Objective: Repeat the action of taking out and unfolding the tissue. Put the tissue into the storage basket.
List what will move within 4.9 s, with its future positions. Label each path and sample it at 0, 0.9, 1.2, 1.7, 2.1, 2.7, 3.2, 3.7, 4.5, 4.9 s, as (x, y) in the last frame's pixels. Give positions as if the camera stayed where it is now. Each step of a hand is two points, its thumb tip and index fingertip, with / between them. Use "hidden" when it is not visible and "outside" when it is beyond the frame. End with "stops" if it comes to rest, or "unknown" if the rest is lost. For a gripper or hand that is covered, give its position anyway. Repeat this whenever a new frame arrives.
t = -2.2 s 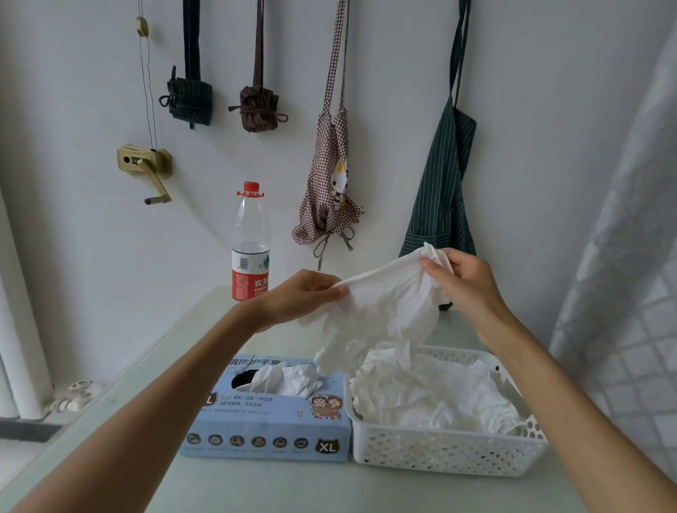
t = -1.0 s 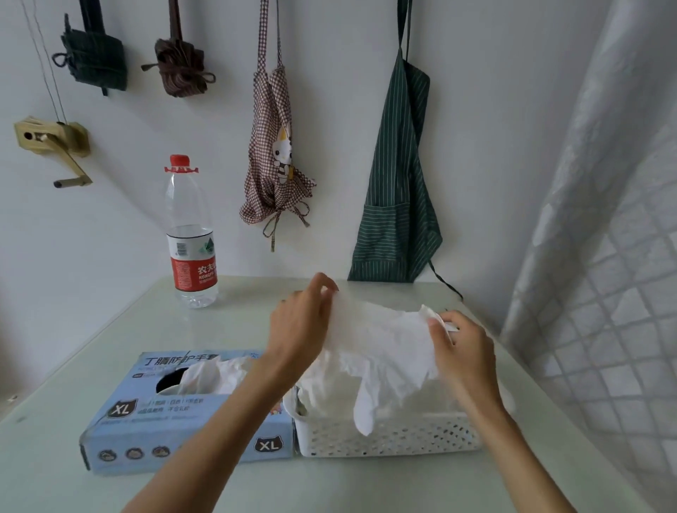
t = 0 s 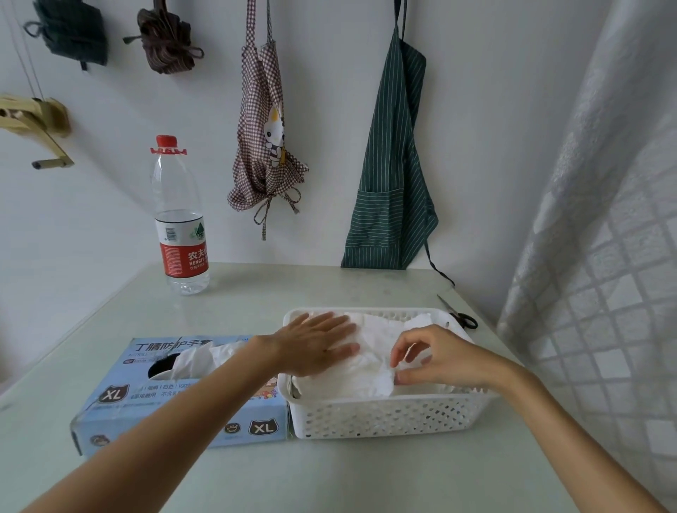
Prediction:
white disposable glove: (203, 360) (203, 360) (203, 360) (203, 360) (203, 360) (197, 346) (170, 340) (177, 335) (192, 328) (196, 332)
left hand: (356, 347)/(357, 318) (354, 396)/(347, 331) (358, 384)/(338, 311) (296, 340)/(294, 297) (195, 357)/(204, 341) (188, 346)/(189, 334) (181, 316)/(180, 304) (183, 315)/(175, 320) (183, 336)/(189, 318) (181, 306)/(191, 319)
right hand: (386, 378)/(388, 367) (400, 392)/(395, 333) (411, 371)/(401, 327) (407, 333)/(390, 312) (247, 342)/(245, 331) (226, 314)/(227, 317) (153, 370)/(193, 329) (230, 319)/(222, 318) (240, 291)/(231, 293) (235, 295)/(239, 308)

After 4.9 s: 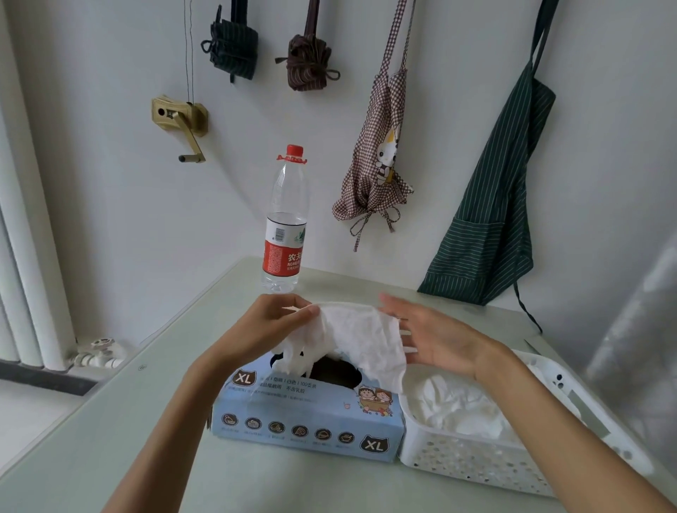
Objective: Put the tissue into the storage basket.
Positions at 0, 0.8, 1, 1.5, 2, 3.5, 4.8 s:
white disposable glove: (347, 336) (397, 300) (453, 293) (591, 310) (512, 388) (526, 398) (530, 408)
left hand: (316, 307)/(319, 320) (333, 249)/(342, 259) (374, 257)/(376, 269) (445, 261)/(444, 269) (457, 336)/(445, 318) (478, 432)/(452, 357) (295, 407)/(275, 326)
right hand: (373, 306)/(362, 318) (437, 281)/(437, 257) (495, 248)/(492, 227) (614, 259)/(631, 226) (548, 353)/(544, 344) (508, 421)/(510, 373) (351, 391)/(342, 365)

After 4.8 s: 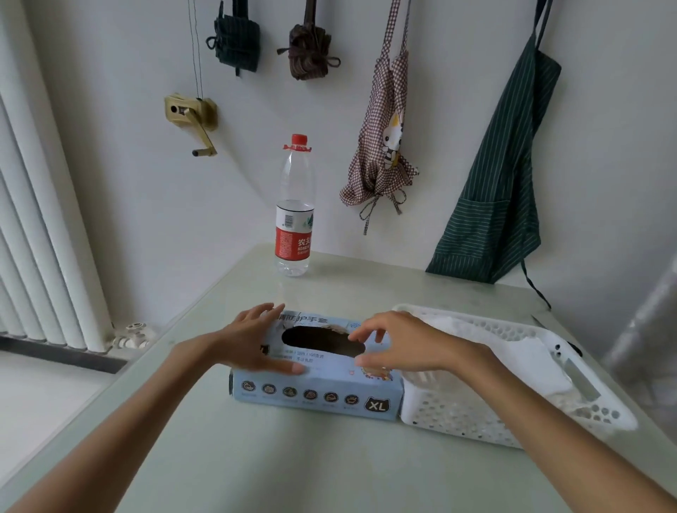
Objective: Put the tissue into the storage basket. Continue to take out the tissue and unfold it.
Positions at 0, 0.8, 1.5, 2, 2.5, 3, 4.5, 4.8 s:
blue cardboard glove box: (317, 366) (312, 339) (311, 342) (316, 370) stops
white disposable glove: hidden (323, 339) (323, 337) (339, 307) (344, 299) (357, 299) (413, 344) (455, 346)
left hand: (301, 371)/(286, 305) (283, 316)/(272, 276) (278, 331)/(255, 284) (289, 325)/(275, 319) (312, 328)/(305, 312) (314, 332)/(286, 333) (421, 305)/(416, 298) (446, 307)/(446, 314)
right hand: (352, 359)/(345, 338) (344, 341)/(335, 338) (320, 330)/(321, 327) (342, 263)/(343, 269) (380, 253)/(376, 256) (400, 246)/(395, 249) (438, 321)/(419, 269) (477, 327)/(460, 305)

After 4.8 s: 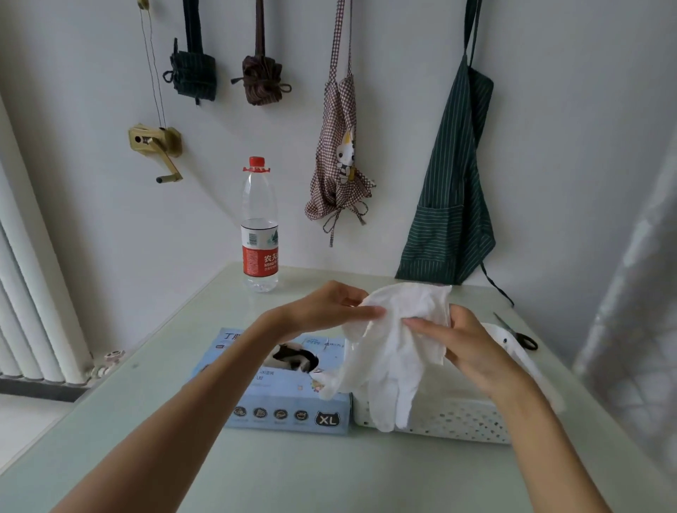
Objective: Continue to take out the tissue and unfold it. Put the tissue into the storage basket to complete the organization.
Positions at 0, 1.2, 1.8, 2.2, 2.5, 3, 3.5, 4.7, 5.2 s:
white disposable glove: (391, 347) (441, 294) (390, 278) (431, 352) (433, 357) (437, 356) (430, 363) (448, 368) (448, 368)
white disposable glove: (284, 358) (284, 358) (284, 358) (284, 358) (284, 358) (284, 358) (284, 358) (284, 358) (249, 360)
left hand: (382, 310)/(385, 317) (414, 278)/(417, 272) (357, 230)/(363, 236) (414, 295)/(421, 296) (408, 309)/(415, 309) (417, 365)/(411, 331) (406, 400)/(382, 346) (258, 395)/(238, 330) (254, 372)/(239, 343)
right hand: (406, 327)/(398, 307) (448, 214)/(442, 233) (454, 230)/(459, 256) (500, 339)/(497, 349) (494, 335)/(503, 313) (500, 344)/(483, 329) (443, 393)/(459, 355) (329, 361)/(330, 337) (264, 338)/(268, 336)

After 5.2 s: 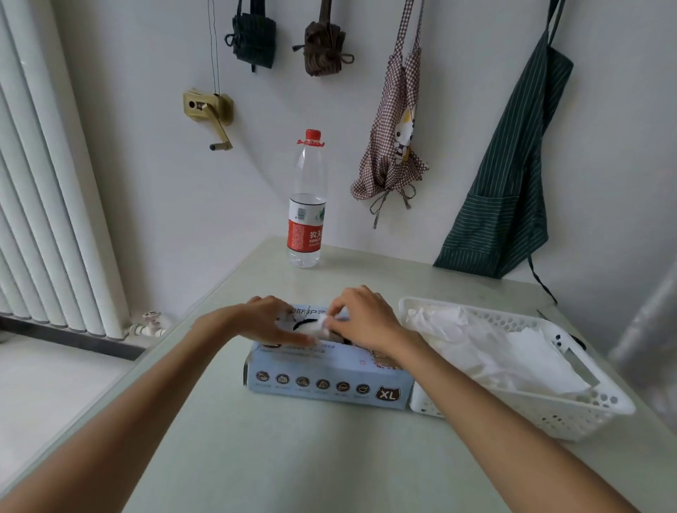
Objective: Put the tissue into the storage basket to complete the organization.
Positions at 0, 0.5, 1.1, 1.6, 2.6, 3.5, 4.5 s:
white disposable glove: (315, 330) (338, 287) (367, 276) (436, 303) (500, 337) (519, 300) (495, 341)
left hand: (317, 343)/(295, 314) (340, 299)/(341, 263) (357, 254)/(358, 253) (435, 284)/(438, 282) (460, 297)/(451, 298) (476, 272)/(470, 287) (469, 296)/(456, 298)
right hand: (324, 311)/(326, 310) (351, 258)/(347, 257) (398, 278)/(405, 270) (458, 316)/(452, 253) (498, 333)/(496, 309) (555, 254)/(548, 245) (554, 320)/(556, 324)

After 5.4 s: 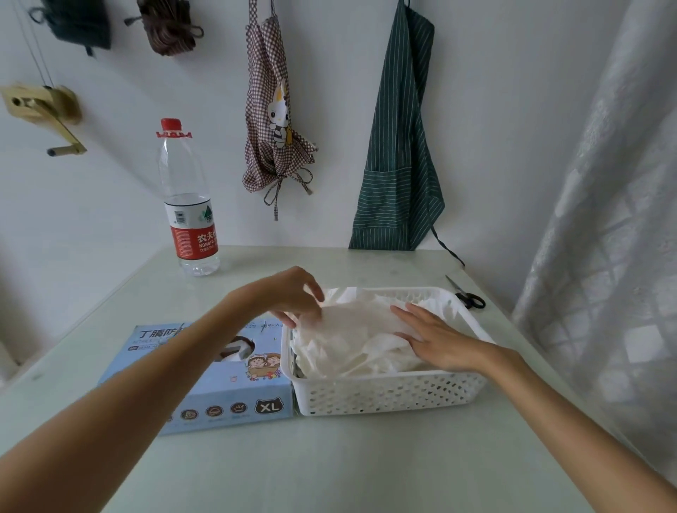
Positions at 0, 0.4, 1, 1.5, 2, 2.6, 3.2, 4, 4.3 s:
white disposable glove: (358, 330) (374, 327) (381, 337) stops
white disposable glove: (235, 348) (235, 348) (235, 348) (235, 348) (207, 354) (223, 302) (266, 294) (358, 278) (378, 271)
left hand: (316, 317)/(321, 303) (380, 346)/(363, 298) (364, 363)/(345, 295) (180, 364)/(182, 301) (194, 380)/(177, 319) (161, 308)/(177, 253) (284, 274)/(278, 285) (350, 262)/(348, 235) (333, 261)/(342, 275)
right hand: (396, 334)/(390, 302) (389, 342)/(389, 310) (402, 351)/(402, 302) (280, 316)/(273, 303) (209, 327)/(203, 327) (230, 261)/(218, 259) (268, 355)/(263, 308) (340, 199)/(328, 207) (381, 166)/(386, 182)

